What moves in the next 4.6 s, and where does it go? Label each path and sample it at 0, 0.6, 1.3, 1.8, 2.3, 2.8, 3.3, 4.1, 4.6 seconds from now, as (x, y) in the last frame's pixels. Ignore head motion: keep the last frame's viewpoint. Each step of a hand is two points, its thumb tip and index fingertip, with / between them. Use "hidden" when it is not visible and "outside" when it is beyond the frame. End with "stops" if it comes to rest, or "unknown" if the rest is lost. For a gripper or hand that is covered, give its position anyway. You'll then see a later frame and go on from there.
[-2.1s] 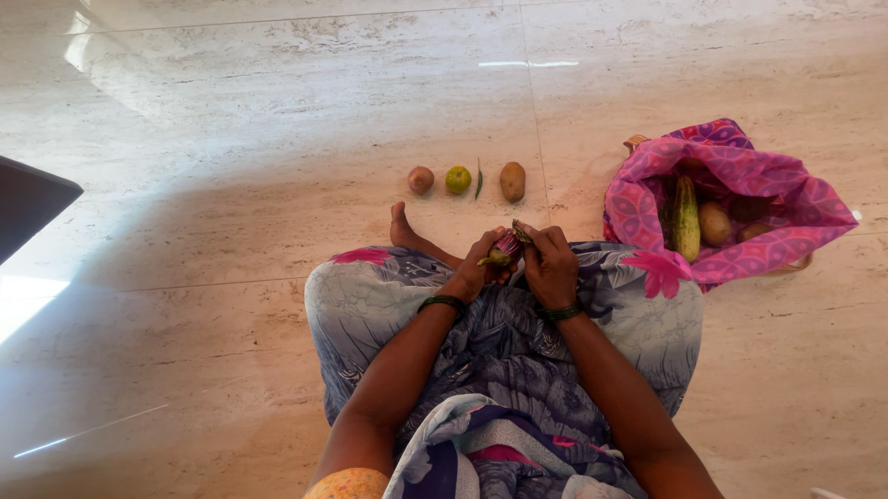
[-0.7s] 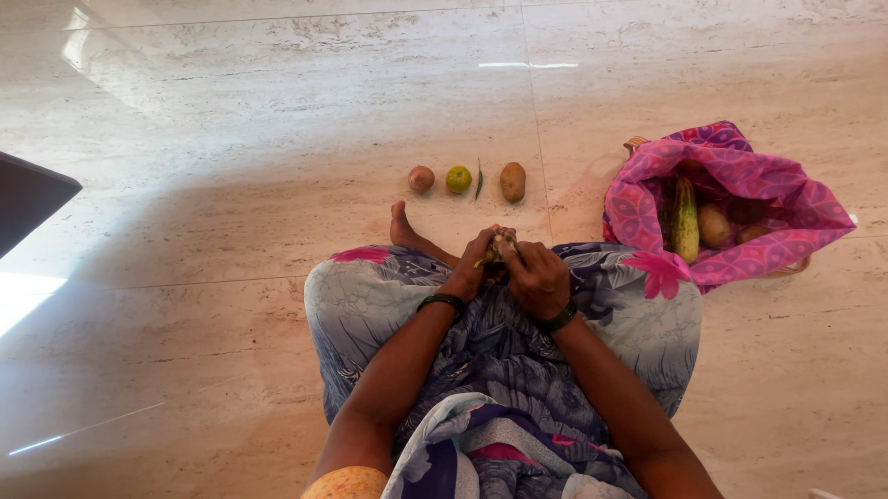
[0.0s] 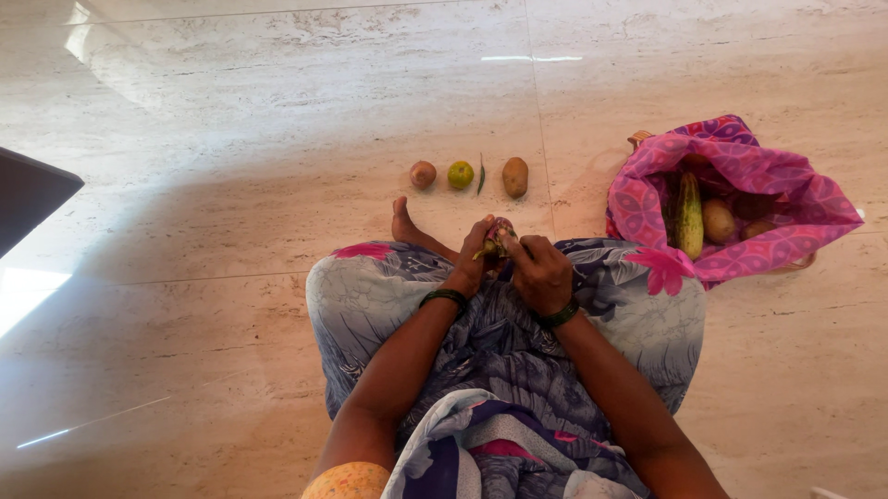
small checked cloth: (505, 240) (515, 230) (523, 227) (526, 229) (512, 233) (519, 232) (526, 231) (527, 230) (511, 236)
left hand: (486, 216)/(505, 236) (500, 219)/(510, 216) (497, 220)/(509, 224) (497, 219)/(512, 226) (491, 215)/(503, 223) (496, 223)/(509, 223) (494, 222)/(511, 226) (496, 223)/(510, 222) (486, 217)/(503, 228)
right hand: (520, 255)/(505, 234) (527, 243)/(517, 222) (529, 239)/(523, 216) (531, 238)/(527, 215) (525, 246)/(513, 225) (531, 247)/(520, 223) (530, 242)/(526, 219) (531, 240)/(527, 217) (522, 249)/(512, 226)

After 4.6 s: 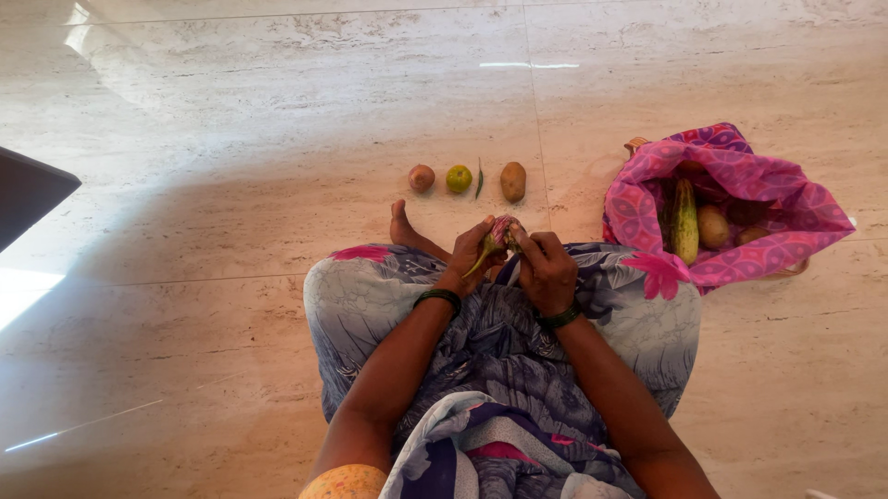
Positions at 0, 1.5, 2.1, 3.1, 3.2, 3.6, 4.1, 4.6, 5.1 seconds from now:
small purple eggplant: (499, 233) (588, 181) (569, 194) stops
small checked cloth: (512, 236) (598, 182) (575, 192) (579, 187) (583, 180) (704, 182) (693, 256) (694, 257) (715, 237)
pink patterned bag: (721, 208) (721, 208) (721, 208) (721, 208) (721, 208) (721, 208) (721, 208) (742, 223) (743, 220)
right hand: (523, 249)/(513, 226) (574, 177)/(589, 186) (553, 194)/(571, 201) (565, 189)/(578, 183) (570, 182)/(580, 173) (701, 182)/(711, 166) (695, 260)/(700, 246) (692, 260)/(697, 246) (739, 246)/(750, 232)

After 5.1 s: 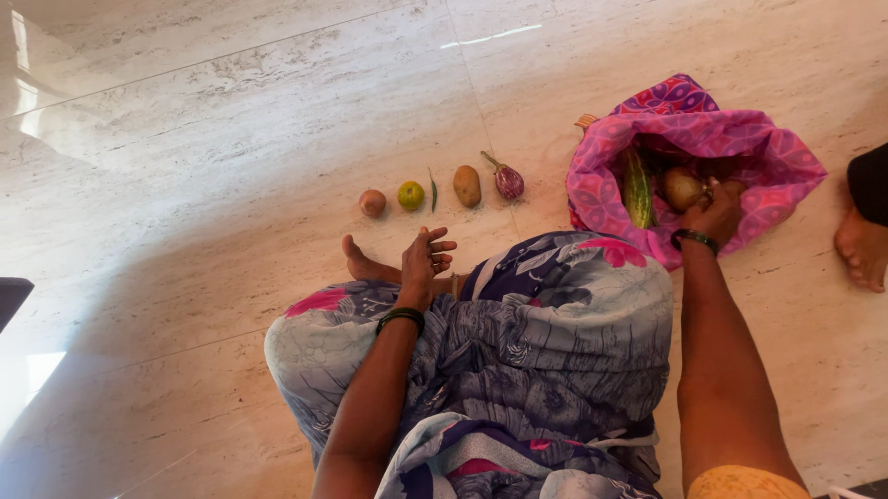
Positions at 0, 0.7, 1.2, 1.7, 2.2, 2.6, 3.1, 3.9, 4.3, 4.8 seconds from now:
small checked cloth: (677, 189) (703, 153) (700, 143) (725, 174) (740, 174) hidden hidden hidden (645, 224) (612, 223)
yellow-brown potato: (681, 189) (681, 189) (681, 189) (681, 189) (681, 189) (681, 189) (681, 189) (681, 189) (647, 187) (586, 188)
right hand: (702, 194)/(710, 177) (703, 143)/(713, 103) (719, 121)/(760, 92) (741, 131)/(748, 126) (753, 134)/(767, 126) (682, 242)/(687, 225) (597, 242)/(593, 222) (617, 202)/(611, 182) (667, 179)/(655, 187) (615, 167)/(610, 174)

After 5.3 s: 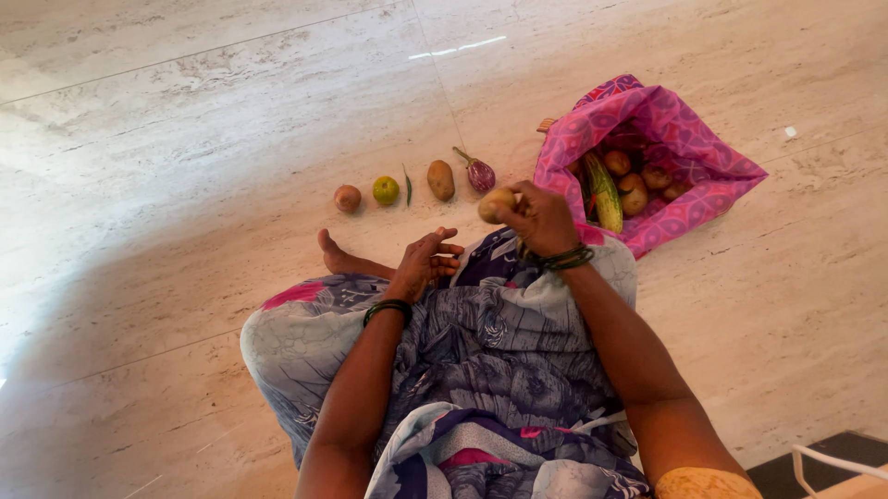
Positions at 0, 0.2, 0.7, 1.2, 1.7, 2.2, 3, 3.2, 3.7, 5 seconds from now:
small checked cloth: (529, 249) (536, 242) (556, 224) (634, 232) (628, 229) (647, 236) (460, 262) (476, 216) (424, 232) (421, 227)
yellow-brown potato: (498, 207) (450, 244) (552, 176) (673, 195) (661, 182) (650, 201) (405, 245) (406, 252) (417, 254) (421, 255)
left hand: (438, 230)/(454, 234) (435, 227)/(455, 240) (433, 228)/(453, 229) (438, 231)/(451, 233) (438, 234)/(450, 236) (438, 232)/(449, 234) (392, 231)/(408, 229) (385, 237)/(419, 240) (396, 234)/(433, 247) (402, 231)/(433, 252)
right hand: (496, 208)/(507, 194) (440, 253)/(455, 233) (539, 180)/(553, 169) (634, 194)/(651, 194) (620, 194)/(645, 198) (660, 192)/(644, 196) (434, 227)/(436, 223) (474, 202)/(476, 184) (437, 237)/(429, 224) (441, 246)/(419, 228)

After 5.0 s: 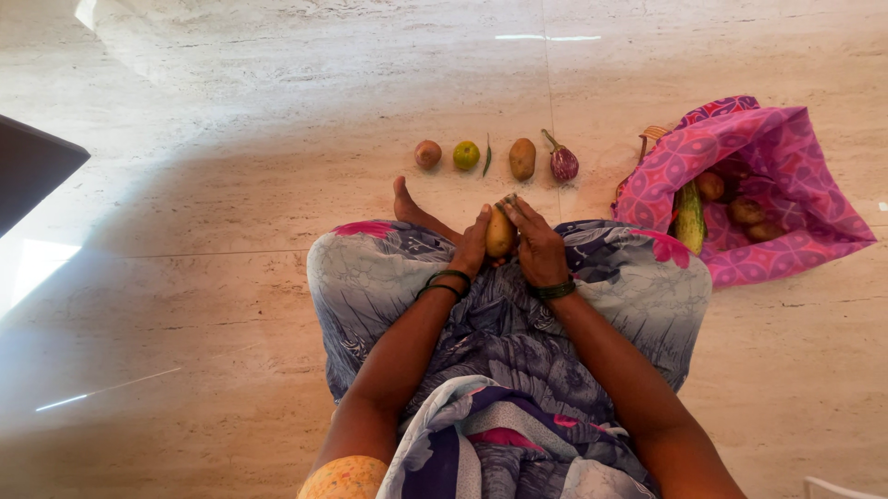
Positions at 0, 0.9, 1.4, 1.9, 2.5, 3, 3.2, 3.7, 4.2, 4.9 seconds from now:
small checked cloth: (508, 204) (509, 205) (500, 212) (493, 219) (517, 217) (490, 218) (486, 220) (503, 207) stops
yellow-brown potato: (498, 231) (499, 232) (492, 227) (487, 219) (500, 226) (492, 215) (492, 214) (491, 227) stops
left hand: (483, 204)/(506, 233) (489, 205)/(501, 223) (470, 201)/(494, 219) (467, 199)/(490, 209) (486, 205)/(489, 212) (473, 200)/(497, 213) (472, 203)/(499, 212) (474, 201)/(506, 221) stops
right hand: (522, 227)/(507, 204) (524, 230)/(509, 205) (518, 238)/(500, 216) (513, 247)/(492, 227) (524, 227)/(519, 206) (511, 247)/(489, 228) (506, 247)/(483, 229) (520, 235)/(504, 210) (523, 233)/(505, 206) (526, 231)/(512, 205)

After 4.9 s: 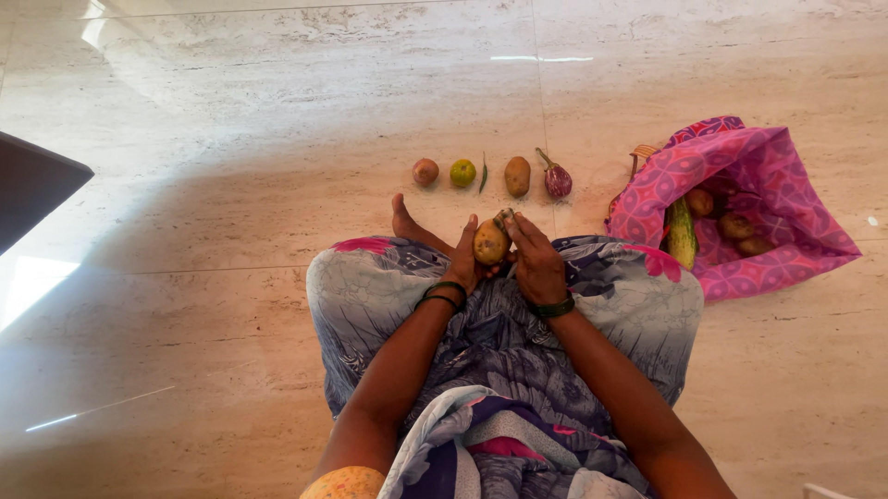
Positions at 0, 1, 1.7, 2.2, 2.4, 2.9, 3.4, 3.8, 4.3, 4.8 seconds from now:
small checked cloth: (504, 219) (489, 234) (488, 236) (497, 231) (494, 238) (520, 219) (517, 223) (499, 233) (513, 219) (518, 221)
yellow-brown potato: (490, 243) (499, 232) (493, 229) (494, 229) (498, 229) (506, 231) (500, 224) (495, 225) (501, 225) (508, 238)
left hand: (470, 216)/(504, 238) (468, 216)/(503, 230) (463, 214)/(500, 223) (473, 209)/(504, 225) (475, 213)/(501, 226) (491, 213)/(509, 233) (481, 210)/(502, 232) (475, 212)/(497, 230) (485, 210)/(502, 229) (505, 219)/(510, 240)
right hand: (520, 245)/(506, 219) (515, 258)/(493, 236) (508, 263)/(490, 242) (516, 261)/(500, 236) (513, 266)/(496, 244) (525, 238)/(522, 221) (524, 237)/(515, 221) (517, 253)/(499, 235) (525, 239)/(513, 220) (525, 231)/(522, 215)

